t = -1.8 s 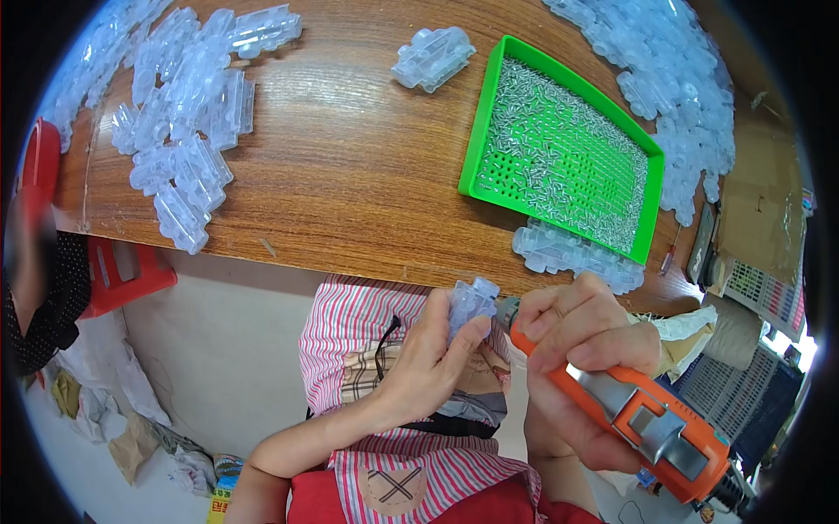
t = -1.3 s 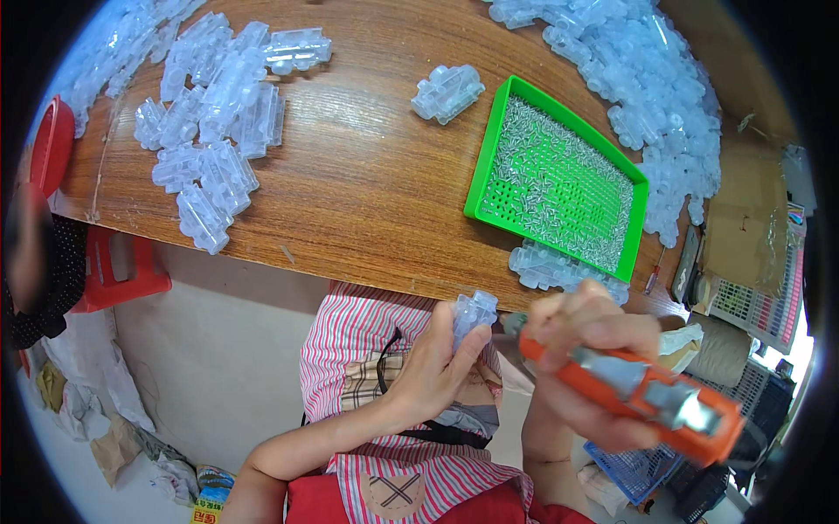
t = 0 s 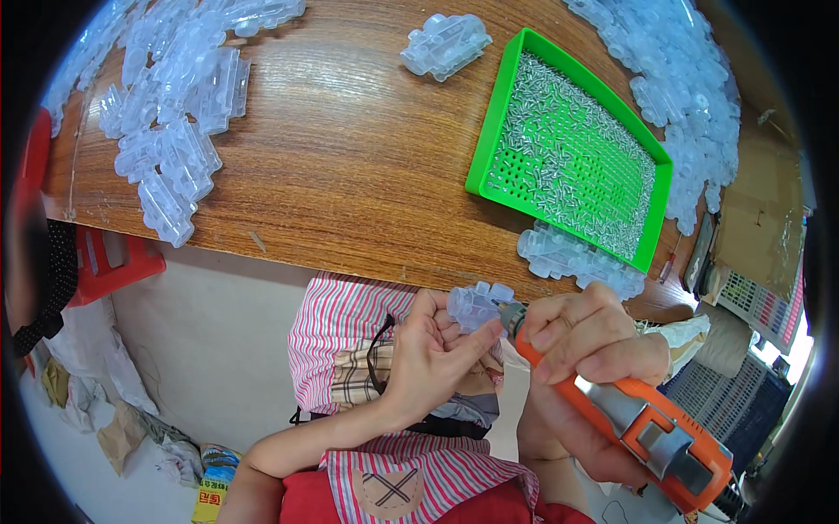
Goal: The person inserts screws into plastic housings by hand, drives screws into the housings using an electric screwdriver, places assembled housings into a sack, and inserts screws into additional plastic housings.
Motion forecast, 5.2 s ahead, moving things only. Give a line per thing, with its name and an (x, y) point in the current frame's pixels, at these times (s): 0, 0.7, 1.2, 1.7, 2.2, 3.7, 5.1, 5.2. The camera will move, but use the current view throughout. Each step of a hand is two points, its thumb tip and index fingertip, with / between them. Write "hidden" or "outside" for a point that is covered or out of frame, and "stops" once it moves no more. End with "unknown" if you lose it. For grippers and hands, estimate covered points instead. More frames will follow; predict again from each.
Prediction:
orange electric screwdriver: (632, 419) (688, 432) (663, 410) (633, 427) (651, 423) (731, 394) (633, 436) (636, 437)
clear plastic housing: (478, 307) (464, 311) (455, 306) (463, 312) (459, 312) (417, 92) stops
clear plastic housing: (545, 252) (545, 252) (545, 252) (545, 252) (545, 252) (525, 302) (474, 312) (478, 311)
left hand: (490, 326)/(465, 307) (468, 323)/(450, 298) (464, 318)/(439, 308) (475, 327)/(445, 317) (468, 328)/(445, 314) (509, 325)/(535, 263) (475, 319)/(469, 318) (477, 320)/(470, 318)
right hand: (599, 500)/(569, 338) (694, 503)/(680, 377) (649, 501)/(626, 350) (625, 522)/(589, 369) (619, 494)/(570, 318) (738, 430)/(715, 313) (633, 500)/(592, 339) (630, 504)/(591, 340)

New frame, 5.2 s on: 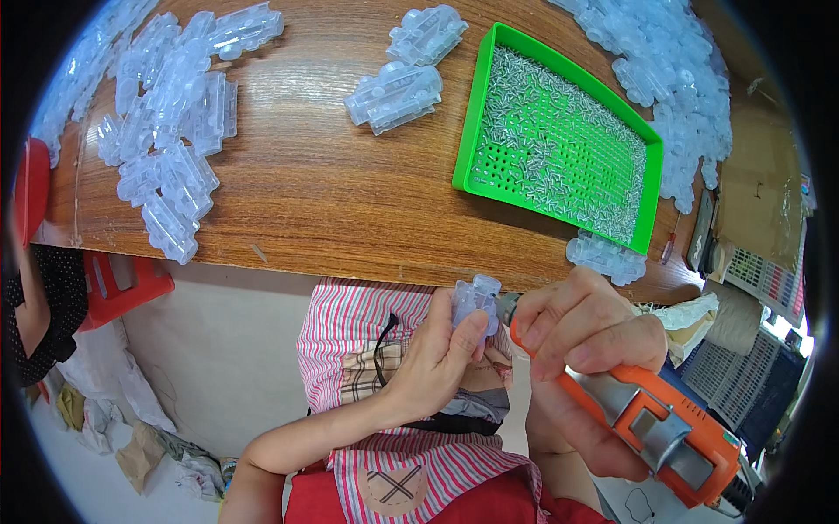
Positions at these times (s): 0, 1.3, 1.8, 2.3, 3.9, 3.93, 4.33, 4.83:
orange electric screwdriver: (632, 417) (644, 393) (641, 395) (682, 399) (754, 330) (751, 324) (758, 304) (749, 334)
clear plastic housing: (476, 305) (468, 295) (472, 293) (457, 304) (384, 175) (386, 168) (384, 144) (384, 144)
clear plastic housing: (590, 253) (590, 253) (590, 253) (590, 253) (590, 253) (590, 253) (590, 253) (576, 267)
left hand: (475, 313)/(470, 313) (479, 313)/(466, 296) (480, 310)/(468, 294) (466, 314)/(441, 295) (405, 209)/(356, 168) (396, 188)/(344, 150) (519, 236)/(525, 216) (542, 284)/(555, 272)
right hand: (633, 486)/(577, 321) (658, 472)/(604, 338) (678, 490)/(639, 364) (685, 479)/(649, 339) (776, 369)/(738, 257) (776, 347)/(735, 244) (765, 278)/(754, 238) (746, 307)/(738, 270)

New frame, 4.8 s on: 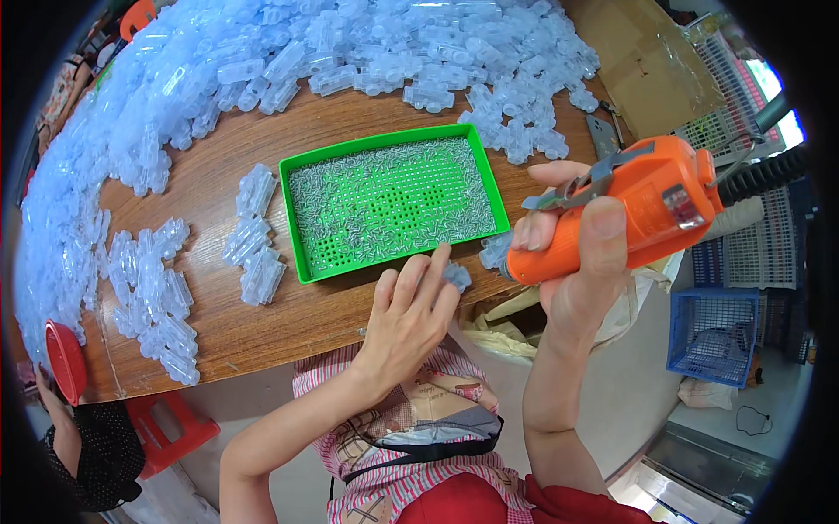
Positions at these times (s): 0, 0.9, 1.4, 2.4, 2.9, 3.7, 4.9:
orange electric screwdriver: (616, 216) (404, 352) (380, 349) (396, 371) (392, 370) (432, 340) (371, 390)
clear plastic housing: (455, 276) (369, 356) (381, 348) (381, 338) (373, 340) (367, 357) (373, 355)
left hand: (440, 305)/(438, 291) (392, 362)/(385, 350) (387, 352)/(391, 357) (376, 344)/(391, 340) (375, 348)/(381, 348) (374, 358)/(362, 349) (385, 353)/(365, 357)
right hand: (566, 199)/(552, 171) (503, 428)/(372, 323) (435, 435)/(357, 331) (463, 454)/(362, 344) (394, 411)/(357, 345) (556, 423)/(390, 296) (396, 481)/(334, 362)

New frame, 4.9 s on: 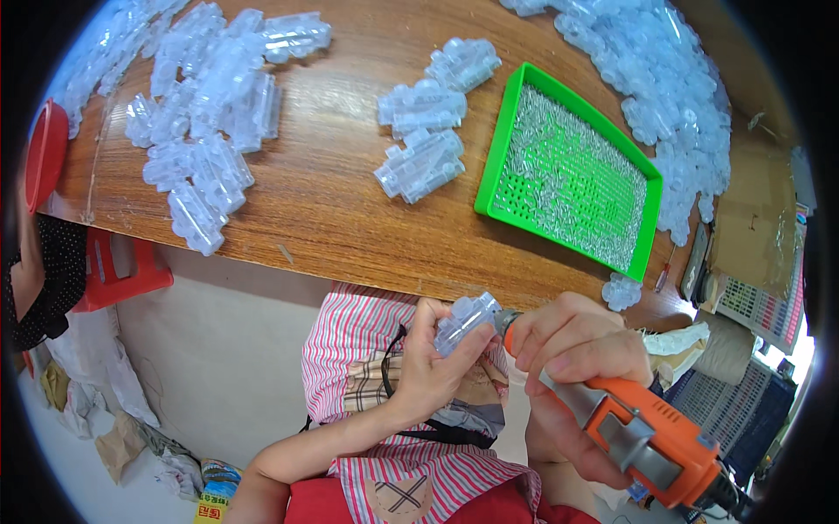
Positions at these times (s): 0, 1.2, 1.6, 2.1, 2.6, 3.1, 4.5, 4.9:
orange electric screwdriver: (616, 417) (734, 378) (731, 400) (712, 401) (651, 392) (632, 390) (658, 392) (631, 387)
clear plastic housing: (467, 324) (457, 165) (438, 169) stops
clear plastic housing: (621, 292) (621, 292) (621, 293) (513, 352) (466, 319) (471, 319) (477, 310) (477, 314)
left hand: (483, 329)/(455, 321) (484, 185)/(478, 136) (596, 304)/(625, 279) (529, 382)/(518, 319) (479, 328)/(471, 317) (485, 332)/(473, 320) (483, 316)/(473, 302) (480, 322)/(467, 310)
right hand: (591, 505)/(555, 362) (760, 404)/(734, 329) (750, 430)/(740, 357) (730, 453)/(720, 356) (675, 476)/(620, 352) (652, 485)/(600, 351) (684, 482)/(637, 356) (659, 472)/(595, 338)

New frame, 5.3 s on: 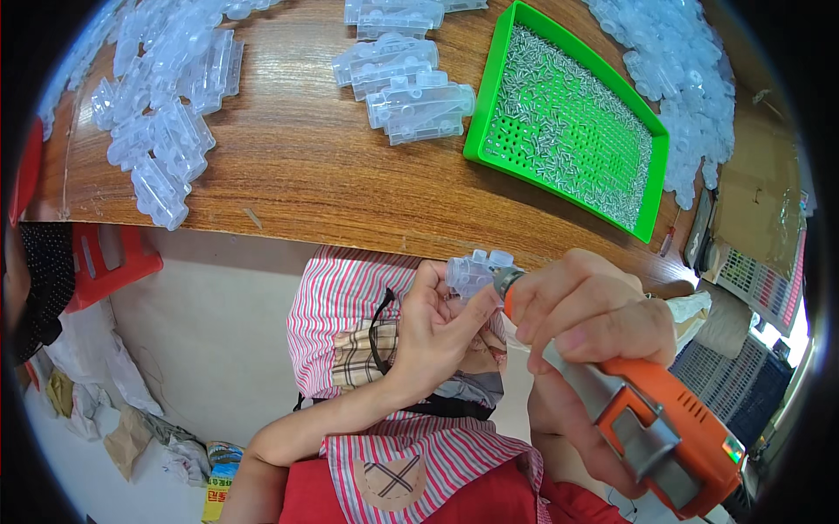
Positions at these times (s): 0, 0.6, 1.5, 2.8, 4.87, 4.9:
orange electric screwdriver: (629, 400) (713, 377) (643, 384) hidden hidden hidden
clear plastic housing: (478, 275) (460, 286) (472, 284) (521, 288) (513, 263) (512, 263)
left hand: (487, 293)/(467, 277) (467, 294)/(450, 270) (488, 300)/(460, 278) (491, 324)/(526, 233) (496, 283)/(491, 188) (495, 281)/(490, 188)
right hand: (542, 428)/(558, 356) (734, 458)/(715, 334) (577, 414)/(547, 299) (699, 219)/(757, 207) (546, 295)/(551, 252) (544, 292)/(548, 251)

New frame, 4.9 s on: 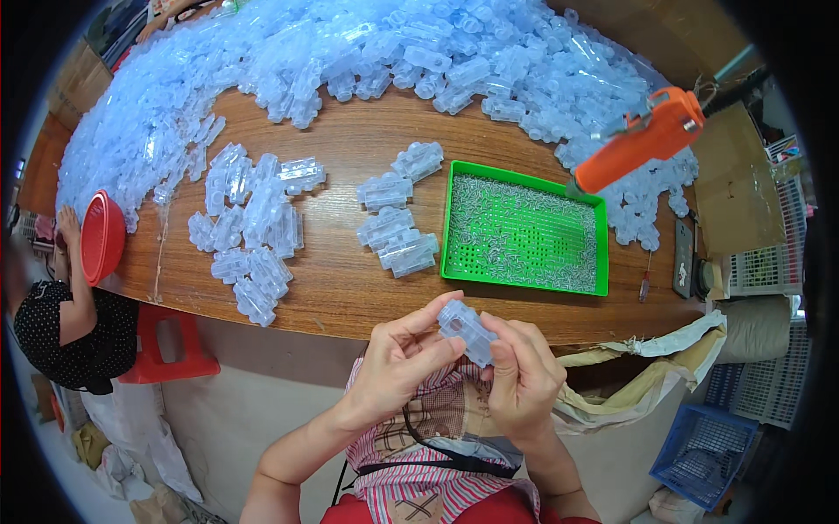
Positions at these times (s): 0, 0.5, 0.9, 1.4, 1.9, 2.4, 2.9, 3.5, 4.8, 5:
clear plastic housing: (418, 161) (418, 161) (418, 161) (418, 161) (416, 150) (386, 137) (337, 133) (609, 418) hidden hidden
clear plastic housing: (384, 191) (384, 191) (384, 191) (387, 188) hidden hidden hidden (578, 420) hidden hidden
clear plastic housing: (385, 228) (385, 228) (385, 228) (385, 228) (375, 195) hidden hidden hidden hidden hidden
clear plastic housing: (409, 253) (409, 253) (409, 253) (409, 253) (369, 226) hidden hidden (588, 432) hidden hidden
clear plastic housing: (468, 331) (444, 333) (435, 330) (397, 299) (372, 253) (376, 258) (384, 265) (608, 403) (594, 378) hidden
left hand: (458, 344)/(454, 291) (440, 347)/(438, 292) (434, 345)/(433, 289) (370, 209)/(404, 153) (396, 185)/(427, 132) (365, 146)/(391, 126) (344, 104)/(351, 82) (605, 423)/(601, 412) (582, 470)/(561, 460) (553, 419)/(557, 380)
right hand: (488, 344)/(488, 319) (457, 348)/(456, 306) (454, 344)/(453, 301) (407, 320)/(398, 277) (388, 273)/(374, 216) (314, 216)/(338, 171) (378, 289)/(406, 228) (599, 412)/(620, 400) (585, 366)/(611, 352) (576, 410)/(592, 401)

